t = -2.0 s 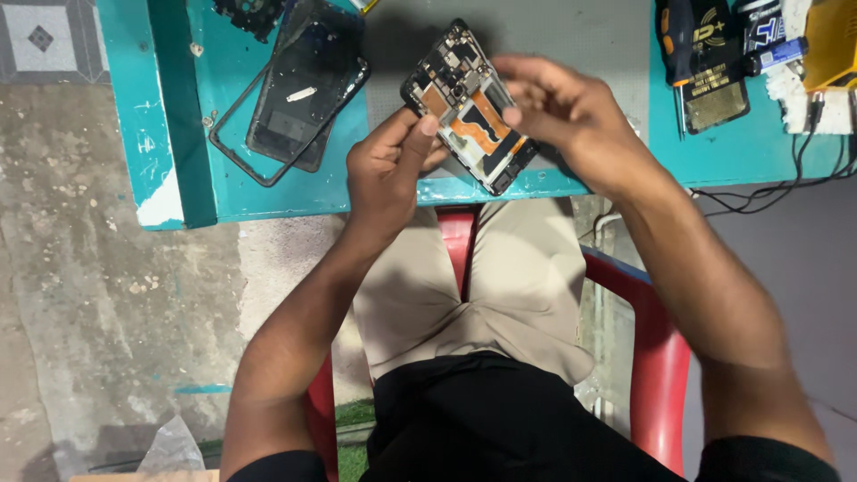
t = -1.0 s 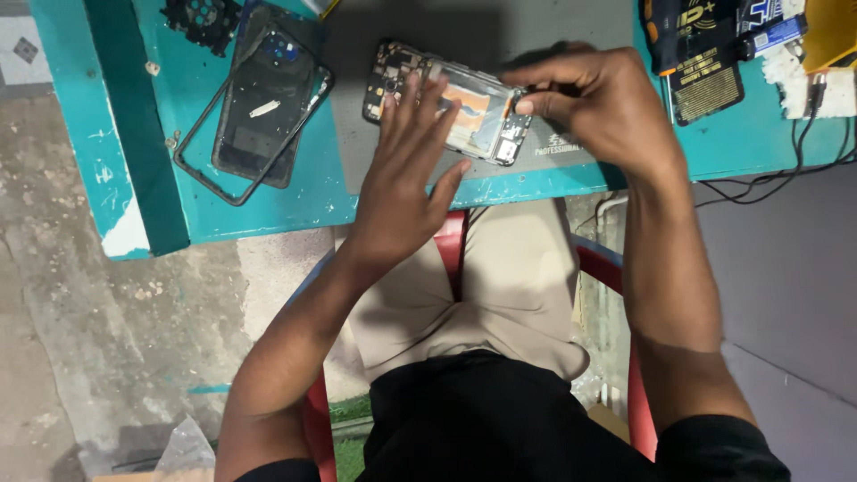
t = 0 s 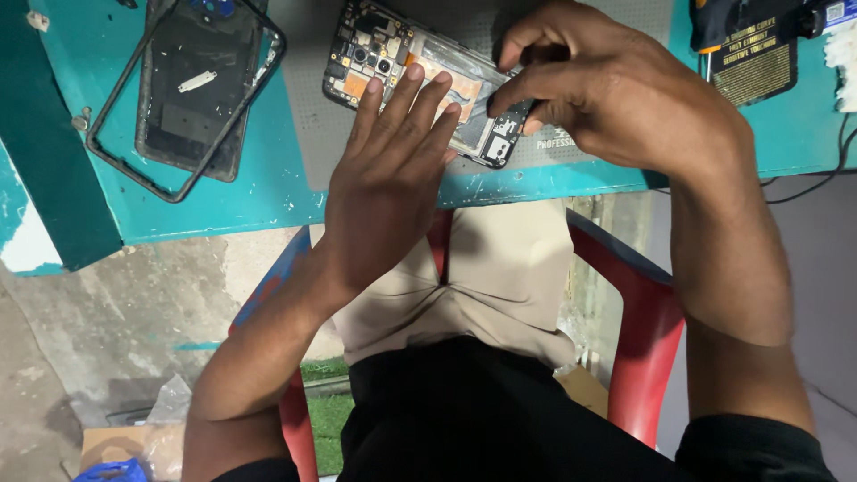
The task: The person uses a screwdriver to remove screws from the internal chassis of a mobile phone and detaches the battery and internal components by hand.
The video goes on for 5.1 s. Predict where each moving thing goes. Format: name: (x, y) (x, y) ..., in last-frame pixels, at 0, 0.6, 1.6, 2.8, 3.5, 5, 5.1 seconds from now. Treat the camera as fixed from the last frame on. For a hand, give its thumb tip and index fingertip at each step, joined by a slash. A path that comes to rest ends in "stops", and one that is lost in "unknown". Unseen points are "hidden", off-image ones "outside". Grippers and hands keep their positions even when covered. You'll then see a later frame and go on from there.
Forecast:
opened phone chassis: (428, 83) (426, 84) (439, 111) (427, 106) stops
black and orange screwdriver: (708, 23) (708, 23) (786, 21) (636, 105) (584, 106) (606, 75) (599, 81)
left hand: (449, 154)/(455, 111) (449, 153)/(455, 112) (478, 166)/(450, 77) (476, 163)/(439, 70) stops
right hand: (547, 114)/(501, 102) (556, 100)/(503, 96) (749, 44)/(785, 14) (572, 115)/(721, 92) (547, 124)/(620, 78) (562, 107)/(653, 41) (546, 120)/(636, 54)

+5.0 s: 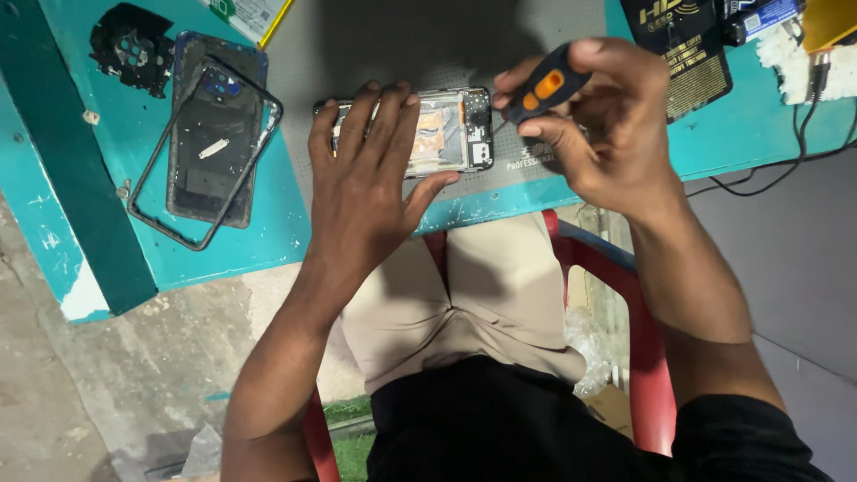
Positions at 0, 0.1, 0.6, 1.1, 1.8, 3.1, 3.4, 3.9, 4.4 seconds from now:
black and orange screwdriver: (540, 91) (532, 98) (514, 96) (522, 95) (519, 85) (517, 95) (523, 94) (531, 77) (533, 77)
left hand: (453, 177)/(410, 102) (454, 178)/(411, 100) (454, 175)/(412, 93) (453, 175)/(411, 95) (455, 174)/(421, 95) (466, 200)/(477, 156) stops
right hand: (522, 121)/(580, 57) (509, 135)/(565, 70) (516, 115)/(520, 77) (514, 123)/(531, 73) (510, 124)/(538, 55) (500, 150)/(554, 74) (507, 136)/(555, 67) (495, 129)/(561, 44) (511, 118)/(560, 48)

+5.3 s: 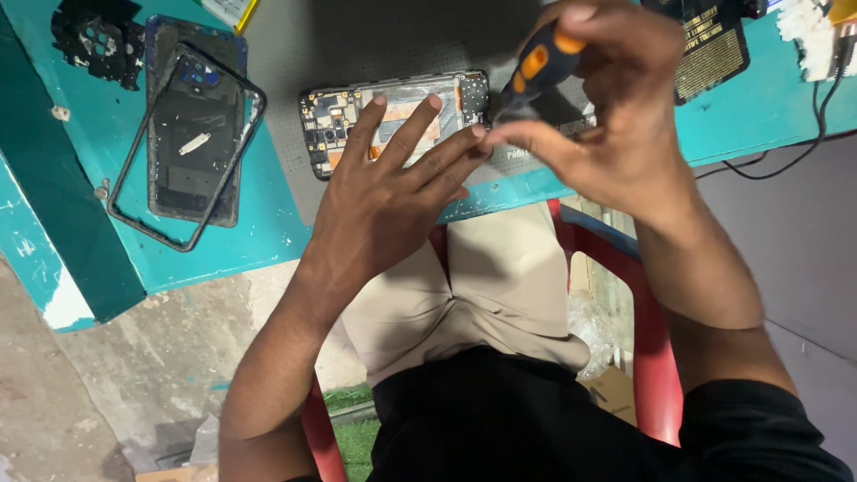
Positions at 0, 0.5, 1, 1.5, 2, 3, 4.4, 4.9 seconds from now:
black and orange screwdriver: (538, 70) (558, 49) (577, 32) (563, 45) (530, 63) (517, 73) (514, 49) (522, 59)
right hand: (494, 134)/(579, 30) (520, 96)/(619, 3) (523, 80)/outside (516, 96)/(631, 3) (507, 104)/(558, 19) (522, 82)/(535, 32) (498, 101)/outside (516, 104)/(552, 10)

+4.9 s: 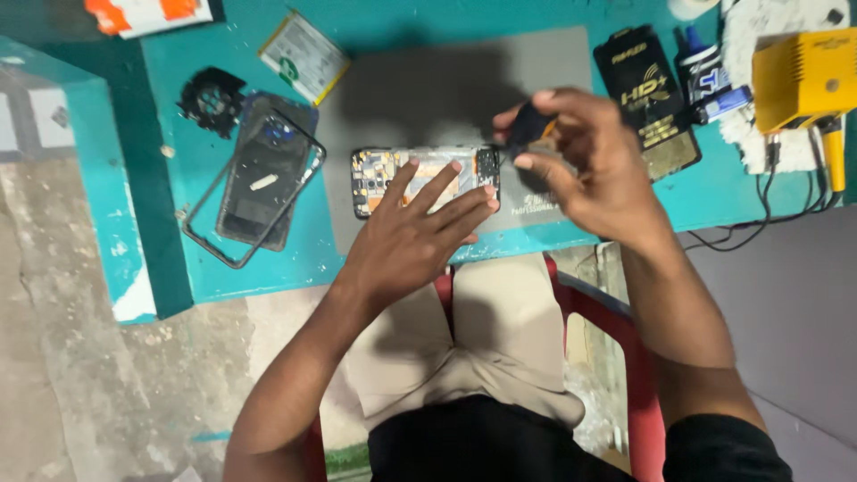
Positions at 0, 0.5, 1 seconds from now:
right hand: (520, 165)/(545, 102) (505, 175)/(533, 102) (514, 158)/(533, 96)

